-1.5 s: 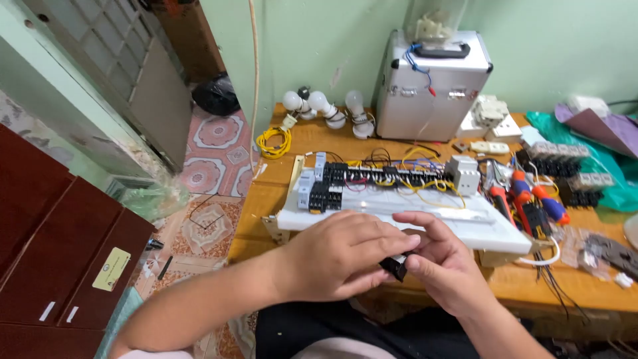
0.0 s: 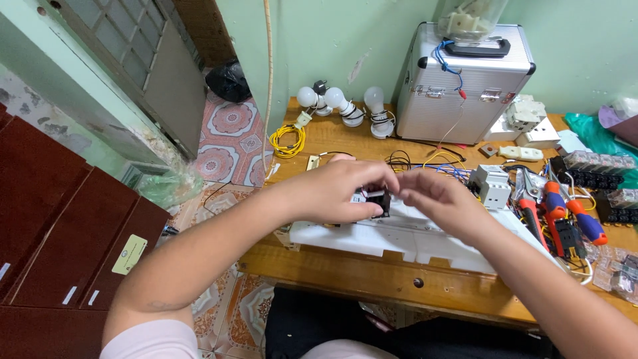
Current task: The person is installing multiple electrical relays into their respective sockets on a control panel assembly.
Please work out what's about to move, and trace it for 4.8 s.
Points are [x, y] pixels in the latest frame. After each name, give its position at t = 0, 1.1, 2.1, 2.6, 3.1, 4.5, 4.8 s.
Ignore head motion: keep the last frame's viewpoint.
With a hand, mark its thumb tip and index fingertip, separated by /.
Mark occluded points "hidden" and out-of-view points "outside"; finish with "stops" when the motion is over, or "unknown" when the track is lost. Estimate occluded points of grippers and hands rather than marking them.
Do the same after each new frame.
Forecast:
black terminal block with white top: [374, 201] [359, 216] [358, 206] stops
clear relay on black socket: [613, 204] [613, 204] [613, 204] [617, 198] outside [383, 203] [387, 208]
left hand: [381, 211]/[395, 191] [362, 273]/[369, 197] [352, 293]/[363, 282] [366, 264]/[379, 261] [371, 278]/[387, 268] [366, 239]/[372, 203] [377, 201]/[393, 181]
right hand: [402, 196]/[392, 181] [377, 256]/[361, 203] outside [622, 202]/[620, 181] outside [385, 203]/[376, 183] [383, 215]/[385, 166]

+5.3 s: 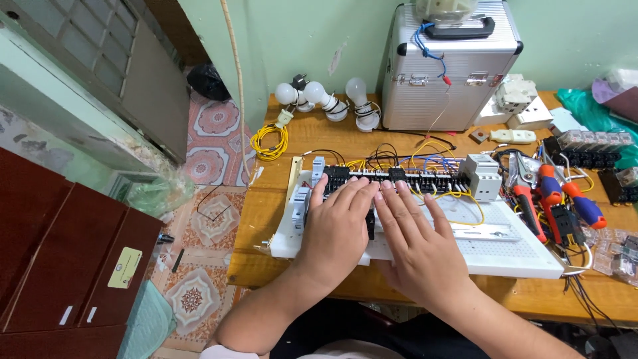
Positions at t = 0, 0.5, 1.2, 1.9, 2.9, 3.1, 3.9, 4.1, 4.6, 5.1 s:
clear relay on black socket: [619, 184] [619, 184] [619, 184] [619, 184] outside outside [391, 209] [393, 210] [386, 217] [389, 216]
left hand: [362, 205]/[377, 186] [364, 225]/[370, 179] [358, 261]/[372, 198] [378, 326]/[352, 326] [399, 292]/[402, 288] [404, 297]/[406, 294] [375, 324]/[383, 302] [387, 225]/[391, 191] [380, 199]/[396, 194] [379, 204]/[395, 193]
right hand: [378, 250]/[377, 197] [376, 266]/[374, 192] [376, 203]/[365, 195] outside outside outside [400, 201]/[391, 186] [396, 208]/[387, 182] [391, 285]/[393, 224] [375, 259]/[386, 214]

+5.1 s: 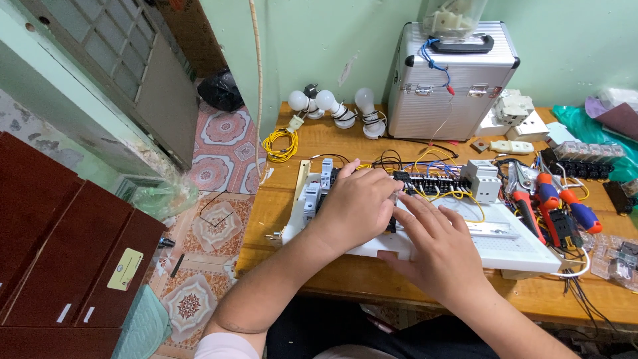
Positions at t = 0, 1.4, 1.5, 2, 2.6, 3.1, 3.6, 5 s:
clear relay on black socket: [558, 160] [565, 157] [559, 155] [574, 119] [406, 208] [403, 212] [405, 215] [400, 207]
left hand: [385, 200]/[400, 191] [382, 284]/[398, 279] [375, 284]/[390, 273] [386, 281]/[398, 268] [380, 294]/[386, 281] [383, 224]/[410, 201] [385, 201]/[408, 194] [405, 187]/[404, 184]
right hand: [380, 254]/[391, 209] [568, 156]/[571, 131] [562, 148]/[561, 143] [608, 117]/[610, 98] [404, 193]/[400, 186] [423, 206]/[408, 184] [413, 269]/[416, 190] [404, 257]/[413, 196]

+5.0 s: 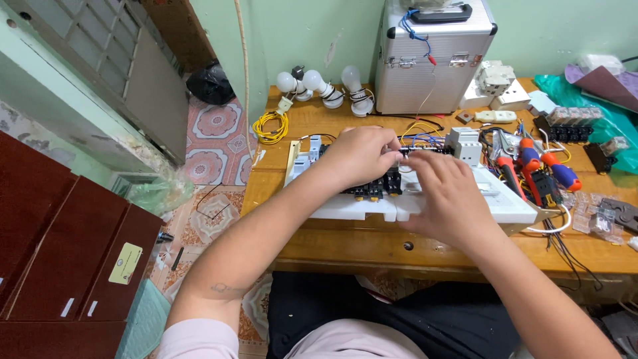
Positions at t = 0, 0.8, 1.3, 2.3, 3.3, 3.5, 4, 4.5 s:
clear relay on black socket: [552, 125] [552, 125] [552, 125] [552, 125] [552, 125] [552, 125] [565, 123] [419, 175]
white control panel with rails and wiring: [407, 183] [407, 183] [407, 183] [407, 183] [393, 195] [387, 196] [401, 191] [409, 189]
left hand: [396, 155]/[396, 153] [387, 159]/[398, 158] [395, 153]/[398, 157] [358, 186]/[360, 162] [255, 211]/[291, 193] [256, 210]/[288, 196] [259, 209]/[294, 190] [259, 211]/[295, 188]
right hand: [399, 224]/[405, 163] [399, 222]/[397, 161] [400, 217]/[393, 176] [395, 216]/[406, 169] [627, 214]/[633, 195] [612, 162]/[605, 156] [565, 126]/[564, 114] [425, 172]/[405, 145]

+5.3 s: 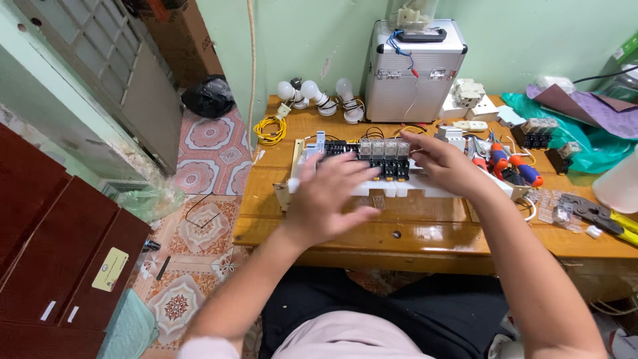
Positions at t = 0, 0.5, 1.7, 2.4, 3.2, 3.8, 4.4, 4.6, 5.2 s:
clear relay on black socket: [403, 160] [406, 167] [403, 166] [404, 166] [397, 166] [394, 169] [396, 171] [396, 167] [398, 165]
left hand: [382, 214]/[379, 172] [400, 201]/[417, 140] [407, 202]/[407, 135] [407, 200]/[400, 143] [414, 146]/[406, 147] [402, 147]/[400, 148] [408, 151]/[408, 150] [415, 149]/[426, 137] [410, 156]/[413, 141]
right hand: [414, 154]/[404, 135] [410, 164]/[397, 147] [431, 163]/[406, 140] [426, 157]/[404, 141] [426, 170]/[419, 171] [377, 203]/[371, 203] [385, 187]/[376, 192] [384, 194]/[376, 200] [415, 196]/[401, 195]

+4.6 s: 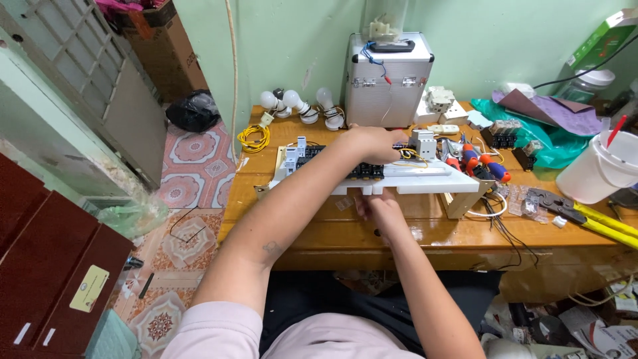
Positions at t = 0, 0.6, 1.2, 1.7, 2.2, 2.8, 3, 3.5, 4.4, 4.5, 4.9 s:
left hand: [393, 151]/[403, 139] [389, 157]/[391, 143] [391, 148]/[377, 147] [385, 149]/[380, 148] [390, 150]/[385, 145] [394, 144]/[387, 143] [382, 142]/[378, 143] [390, 149]/[383, 146] [410, 119]/[391, 155] [411, 120]/[391, 156] [406, 149]/[399, 165]
right hand: [366, 195]/[359, 201] [395, 195]/[383, 194] [399, 188]/[380, 191] [399, 186]/[393, 188] [400, 186]/[395, 187] [401, 185]/[393, 185] [400, 186]/[395, 183] [399, 188]/[392, 185] [405, 166]/[383, 168] [407, 166]/[383, 168] [418, 161]/[394, 160]

